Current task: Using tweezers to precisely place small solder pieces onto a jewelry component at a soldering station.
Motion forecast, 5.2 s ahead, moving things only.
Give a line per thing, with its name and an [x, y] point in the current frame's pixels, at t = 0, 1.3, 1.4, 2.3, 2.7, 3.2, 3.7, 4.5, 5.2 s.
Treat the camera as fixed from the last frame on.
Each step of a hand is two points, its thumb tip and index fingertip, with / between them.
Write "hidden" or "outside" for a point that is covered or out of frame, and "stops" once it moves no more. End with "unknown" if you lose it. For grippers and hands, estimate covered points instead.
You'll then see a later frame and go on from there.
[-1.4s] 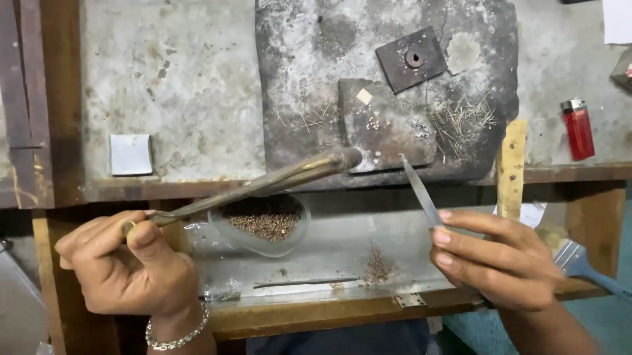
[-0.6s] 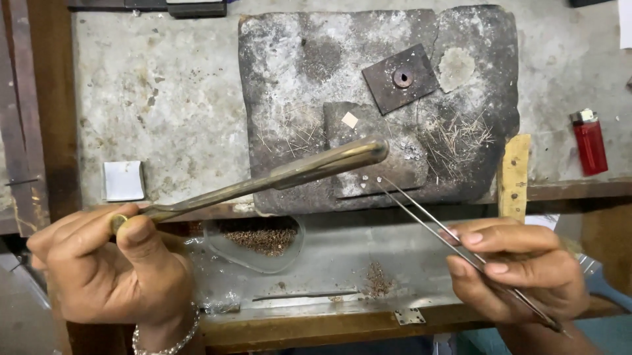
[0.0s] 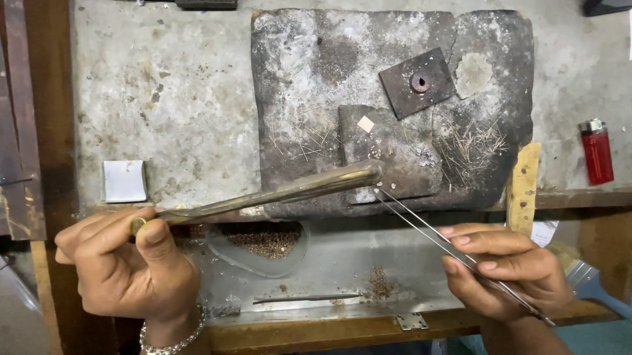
brass soldering torch: [262, 198] [280, 210] [280, 210] [278, 210] [278, 211] [285, 210] [284, 210] [281, 207] [282, 202]
steel tweezers: [463, 256] [489, 229] [490, 230] [490, 238] [489, 237] [485, 253] [487, 233] [495, 263] [492, 267]
left hand: [149, 220]/[145, 221] [178, 222]/[165, 221] [177, 223]/[165, 222] [178, 222]/[164, 224] [176, 223]/[163, 224] [184, 220]/[169, 220] stops
right hand: [449, 269]/[486, 269] [471, 238]/[499, 249] [470, 239]/[498, 247] [475, 238]/[494, 263] [471, 242]/[495, 256] [470, 267]/[512, 266] [470, 239]/[509, 255] [474, 269]/[531, 276] [475, 275]/[528, 284]

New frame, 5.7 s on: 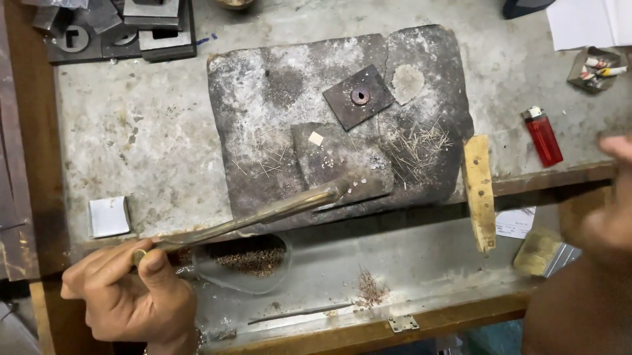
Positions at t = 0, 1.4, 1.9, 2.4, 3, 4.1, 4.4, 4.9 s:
brass soldering torch: [247, 220] [257, 234] [242, 226] [243, 231] [244, 235] [246, 233] [245, 225] [244, 231]
steel tweezers: hidden [450, 262] [588, 153] [526, 218] [441, 220] [430, 219] [442, 235] [438, 224]
red lighter: [542, 137] [417, 240] [538, 144] stops
left hand: [149, 249]/[142, 250] [149, 265]/[141, 261] [138, 254]/[130, 254] [136, 259]/[127, 263] [138, 258]/[139, 255] [143, 254]/[140, 253] stops
right hand: [564, 168]/[606, 138] [405, 220]/[413, 214] [571, 132]/[565, 159] [527, 224]/[528, 220] [415, 218]/[453, 220] [406, 216]/[440, 221] [421, 237]/[451, 242] [436, 233]/[459, 234]

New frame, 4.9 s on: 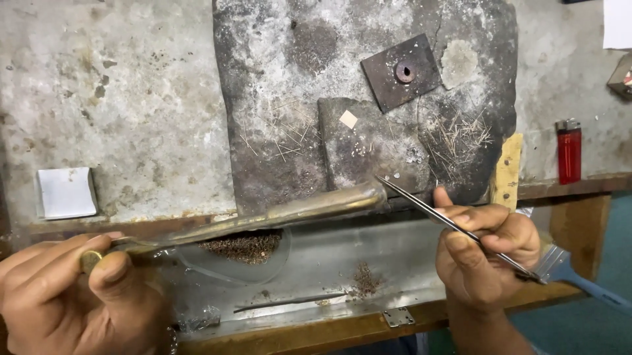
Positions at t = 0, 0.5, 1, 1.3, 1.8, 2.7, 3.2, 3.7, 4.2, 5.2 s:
brass soldering torch: [241, 224] [250, 225] [249, 222] [254, 224] [254, 224] [255, 223] [237, 218] [228, 217] [234, 218] [247, 209]
steel tweezers: [462, 231] [459, 235] [456, 240] [458, 240] [457, 241] [456, 241] [454, 238] [450, 238] [454, 237] [485, 250]
left hand: [108, 254]/[99, 248] [118, 253]/[102, 246] [120, 246]/[104, 243] [122, 246]/[103, 242] [121, 247]/[104, 242] [124, 245]/[108, 241] [106, 246]/[104, 237] [94, 253]/[84, 242] [104, 251]/[96, 239] [121, 243]/[104, 242]
right hand: [457, 240]/[488, 246] [455, 248]/[483, 249] [452, 254]/[479, 252] [452, 255]/[479, 253] [449, 255]/[477, 251] [449, 254]/[475, 251] [449, 254]/[475, 252] [450, 261]/[478, 251] [459, 251]/[487, 248] [468, 257]/[498, 267]

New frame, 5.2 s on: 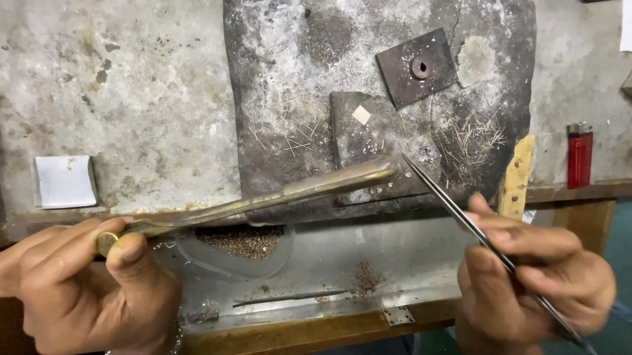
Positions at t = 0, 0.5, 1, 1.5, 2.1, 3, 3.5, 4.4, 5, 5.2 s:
brass soldering torch: [255, 203] [262, 229] [264, 226] [261, 217] [265, 215] [267, 215] [267, 215] [245, 213] [244, 204] [244, 202]
steel tweezers: [498, 253] [475, 239] [471, 248] [473, 245] [470, 247] [470, 248] [470, 248] [469, 246] [492, 219] [488, 218]
left hand: [127, 235]/[107, 233] [121, 256]/[99, 246] [128, 249]/[110, 239] [129, 241]/[113, 231] [136, 236]/[116, 232] [134, 233]/[117, 233] [136, 232]/[122, 228] [105, 238]/[96, 234] [121, 232]/[111, 220] [116, 236]/[102, 224]
right hand: [480, 260]/[512, 272] [479, 255]/[508, 259] [465, 262]/[496, 263] [466, 254]/[495, 258] [461, 258]/[490, 258] [460, 258]/[491, 259] [461, 258]/[490, 259] [460, 255]/[491, 255] [469, 214]/[511, 223] [460, 211]/[506, 224]

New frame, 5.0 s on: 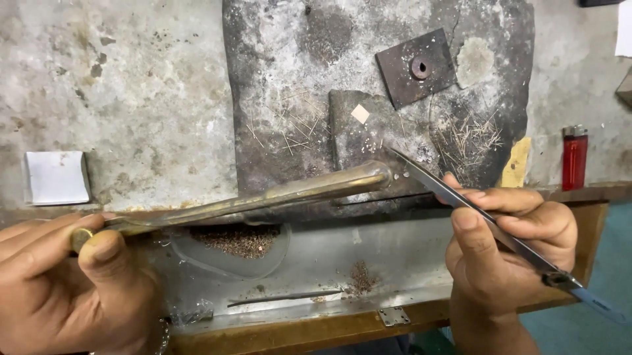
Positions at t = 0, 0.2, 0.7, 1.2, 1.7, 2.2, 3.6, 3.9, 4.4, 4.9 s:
brass soldering torch: [239, 204] [238, 202] [241, 202] [247, 193] [257, 209] [269, 219] [274, 218] [274, 219] [274, 216] [256, 214]
steel tweezers: [487, 220] [482, 219] [472, 231] [494, 257] [484, 233] [468, 235] [468, 244] stops
left hand: [111, 233]/[102, 220] [106, 236]/[92, 224] [102, 236]/[81, 232] [115, 233]/[95, 232] [122, 238]/[108, 236] [137, 241]/[121, 232] [144, 239]/[122, 228] [145, 237]/[124, 227] [143, 233]/[124, 225] [118, 239]/[106, 233]
right hand: [464, 214]/[506, 224] [456, 212]/[500, 225] [437, 221]/[488, 241] [463, 255]/[501, 274] [475, 238]/[510, 247] [466, 249]/[496, 256] [463, 254]/[490, 258] stops

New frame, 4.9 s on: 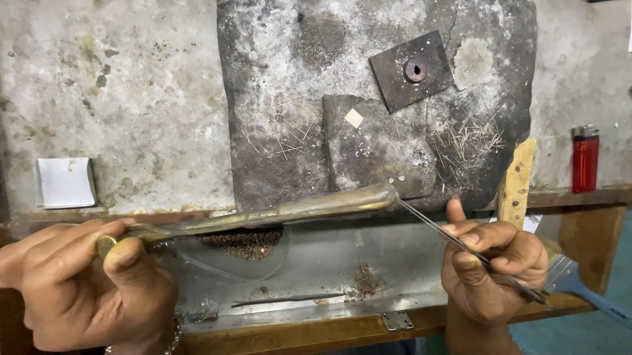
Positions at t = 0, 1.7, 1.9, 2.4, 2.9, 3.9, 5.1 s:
brass soldering torch: [255, 218] [234, 221] [246, 221] [261, 237] [253, 229] [242, 210] [242, 207]
steel tweezers: [470, 248] hidden hidden [496, 289] [479, 285] [599, 231] [467, 242]
red lighter: [585, 159] [585, 159] [591, 156] [464, 269] [458, 247] [588, 162] [588, 162]
left hand: [121, 241]/[112, 235] [103, 259]/[85, 255] [112, 248]/[100, 243] [111, 263]/[91, 263] [103, 264]/[88, 255] [107, 240]/[93, 233] [106, 237]/[89, 234]
right hand: [465, 262]/[496, 268] outside [577, 155]/[611, 154] [443, 253]/[466, 221] [440, 228]/[482, 213] [604, 262]/[583, 237] [430, 224]/[467, 247]

